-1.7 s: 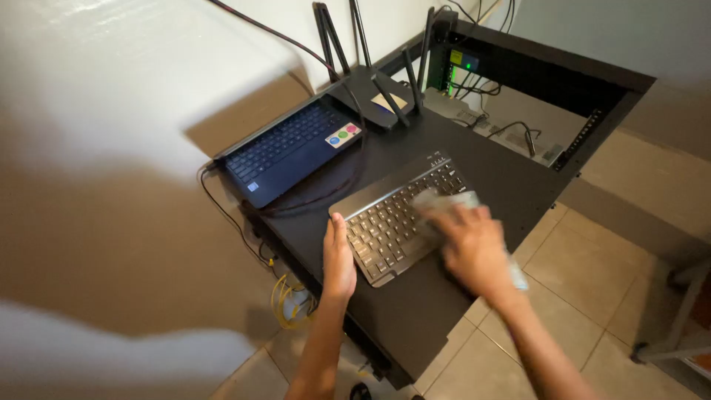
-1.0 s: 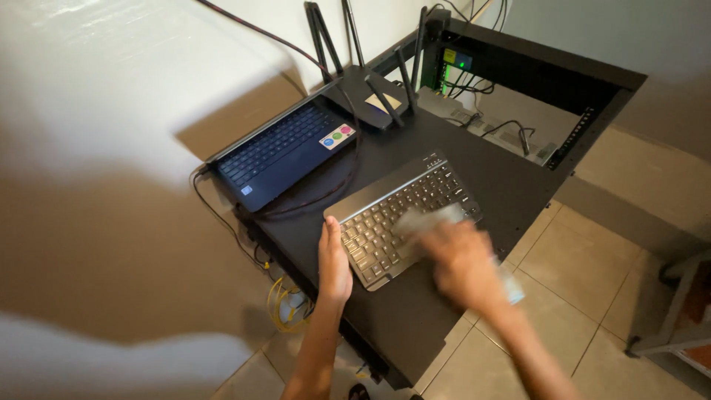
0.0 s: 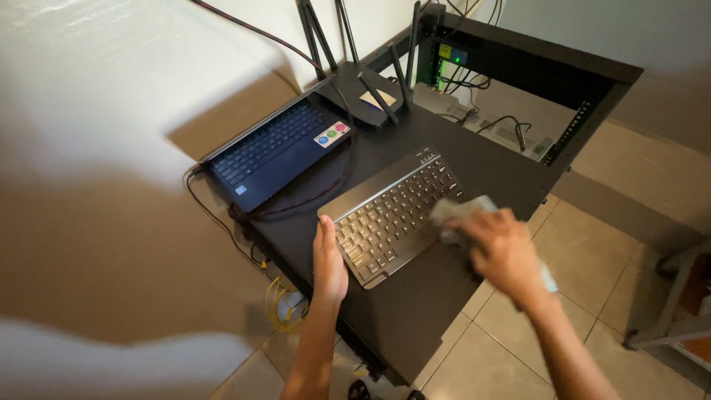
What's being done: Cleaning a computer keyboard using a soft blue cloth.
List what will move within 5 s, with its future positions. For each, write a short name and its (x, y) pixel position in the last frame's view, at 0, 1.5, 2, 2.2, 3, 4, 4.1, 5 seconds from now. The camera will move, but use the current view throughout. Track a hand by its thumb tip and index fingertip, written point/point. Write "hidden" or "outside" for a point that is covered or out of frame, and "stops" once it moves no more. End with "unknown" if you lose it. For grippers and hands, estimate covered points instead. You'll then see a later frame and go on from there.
light blue cloth: (478, 224) (469, 206) (455, 192) (443, 197) (392, 234) (443, 192) (436, 193) (376, 232)
small black wireless keyboard: (394, 216) (396, 218) (396, 215) (399, 217) (403, 217) (387, 223) (385, 221) (379, 214)
left hand: (320, 218)/(340, 208) (327, 218)/(345, 207) (328, 218)/(344, 206) (330, 218)/(347, 206) (325, 218)/(345, 209) (325, 213)/(344, 209) (325, 209)/(342, 206) (307, 205)/(330, 197)
right hand: (477, 255)/(448, 227) (458, 222)/(443, 190) (444, 220)/(417, 187) (437, 218)/(412, 186) (390, 256)/(357, 227) (433, 198)/(421, 162) (425, 214)/(410, 173) (365, 258)/(341, 230)

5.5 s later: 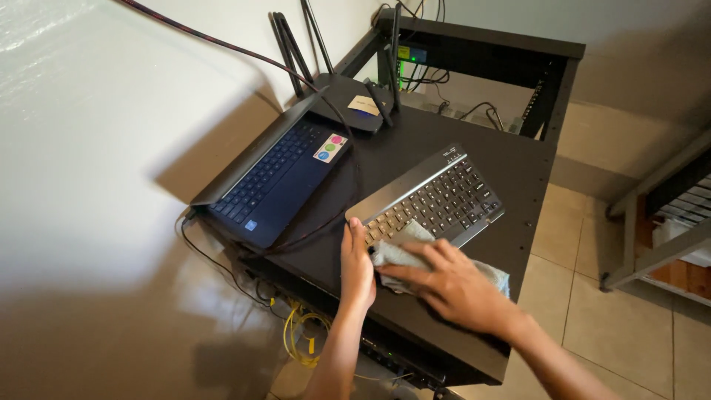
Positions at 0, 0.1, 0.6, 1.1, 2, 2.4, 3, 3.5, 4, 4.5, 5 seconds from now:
light blue cloth: (428, 261) (443, 241) (429, 263) (454, 233) (444, 243) (485, 187) (493, 175) (474, 200) (699, 228) (699, 228) (484, 203)
small black wireless keyboard: (424, 216) (425, 216) (421, 217) (424, 220) (429, 217) (428, 213) (436, 213) (441, 208) (445, 207) (444, 209) (436, 209)
left hand: (351, 222)/(368, 211) (352, 222)/(366, 210) (348, 223)/(365, 210) (352, 223)/(362, 210) (353, 222)/(363, 211) (362, 222)/(370, 210) (367, 219)/(374, 212) (367, 217)/(373, 211) (370, 218)/(375, 211) (367, 219)/(374, 218) (362, 219)/(360, 214)
right hand: (416, 290)/(382, 264) (434, 276)/(404, 254) (424, 291)/(389, 271) (444, 261)/(416, 230) (440, 272)/(408, 249) (472, 203)/(448, 177) (473, 191)/(456, 165) (456, 223)/(436, 197) outside outside (476, 239)/(460, 201)

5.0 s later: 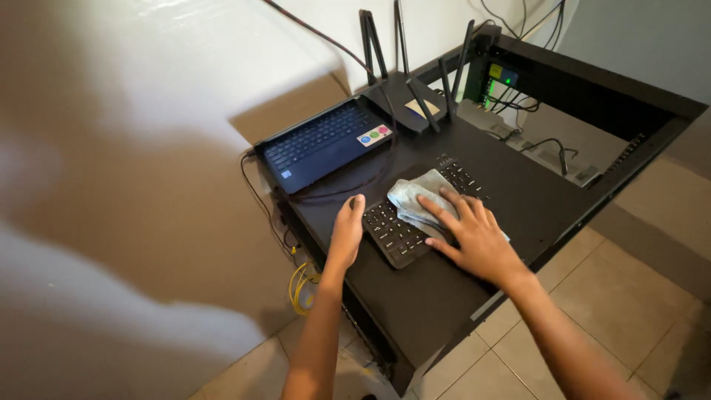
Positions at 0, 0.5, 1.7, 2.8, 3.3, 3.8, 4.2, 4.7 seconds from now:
light blue cloth: (439, 207) (436, 192) (457, 178) (402, 192) (421, 191) (392, 202) stops
small black wireless keyboard: (422, 211) (423, 208) (423, 209) (417, 205) (401, 206) (376, 216) stops
left hand: (358, 198)/(363, 196) (362, 199)/(369, 196) (368, 201)/(374, 195) (368, 203)/(369, 198) (355, 201)/(353, 198) (325, 205)/(324, 196) (263, 219)/(270, 221) unknown
right hand: (427, 240)/(420, 199) (436, 216)/(426, 180) (438, 185)/(436, 158) (394, 215)/(377, 189) (411, 206)/(406, 176) (387, 222)/(376, 194) stops

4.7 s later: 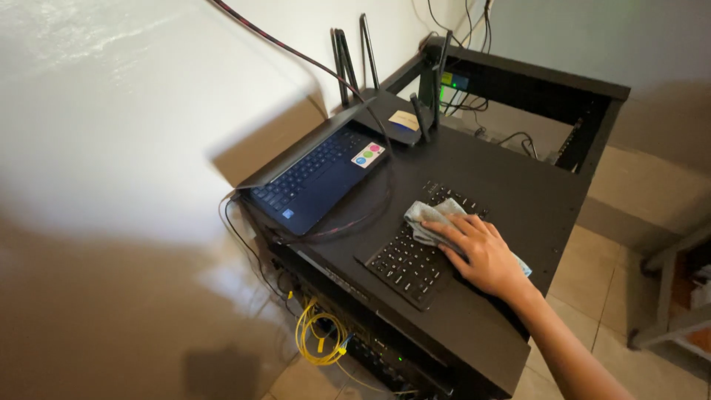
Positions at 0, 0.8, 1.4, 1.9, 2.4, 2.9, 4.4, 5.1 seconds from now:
light blue cloth: (452, 229) (454, 232) (454, 236) (457, 235) (476, 217) (503, 189) (467, 249) (506, 238)
small black wireless keyboard: (427, 243) (427, 243) (427, 243) (430, 249) (451, 226) (451, 228) (457, 239) (455, 237)
right hand: (445, 250)/(427, 221) (445, 253)/(428, 225) (446, 255)/(428, 227) (447, 254)/(431, 226) (460, 239)/(455, 206) (481, 204)/(475, 179) (460, 283)/(437, 256) (499, 268)/(484, 245)

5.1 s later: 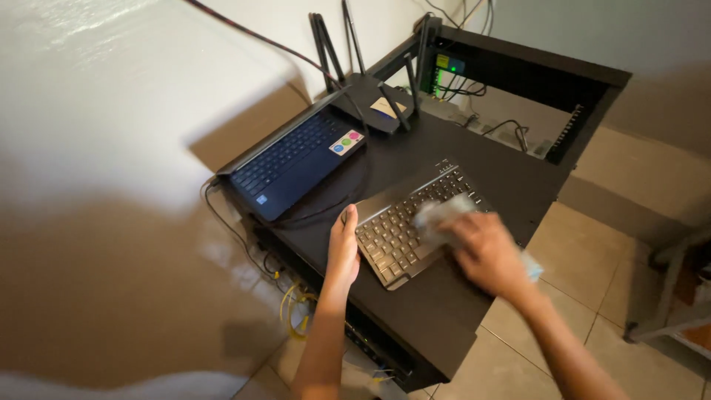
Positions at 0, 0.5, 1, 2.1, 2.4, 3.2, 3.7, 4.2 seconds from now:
light blue cloth: (462, 226) (430, 261) (430, 265) (463, 204) (443, 226) (491, 197) (463, 219) (425, 250)
right hand: (453, 255)/(439, 232) (437, 282)/(415, 265) (436, 287)/(414, 265) (447, 226)/(438, 193) (436, 256)/(417, 228) (469, 216)/(458, 187) (454, 246)/(438, 220) (420, 273)/(400, 244)

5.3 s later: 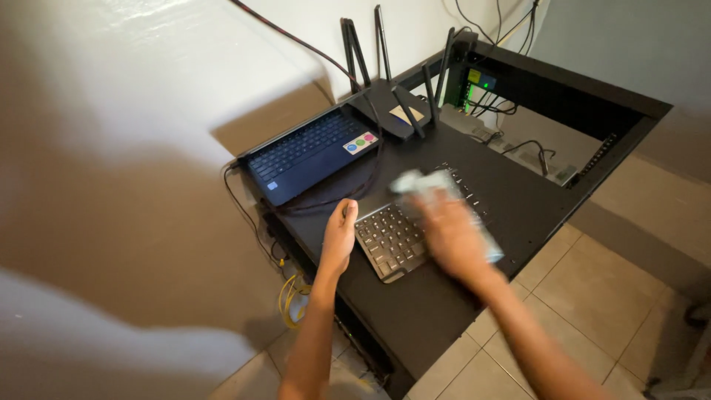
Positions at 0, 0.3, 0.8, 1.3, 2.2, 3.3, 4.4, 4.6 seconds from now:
light blue cloth: (442, 203) (415, 194) (416, 237) (414, 230) (446, 231) (404, 247) (414, 214) (416, 235)
right hand: (430, 219)/(417, 191) (401, 215)/(386, 189) (411, 259)/(393, 229) (411, 250)/(393, 216) (436, 256)/(418, 228) (396, 272)/(375, 245) (408, 230)/(397, 202) (409, 256)/(387, 229)

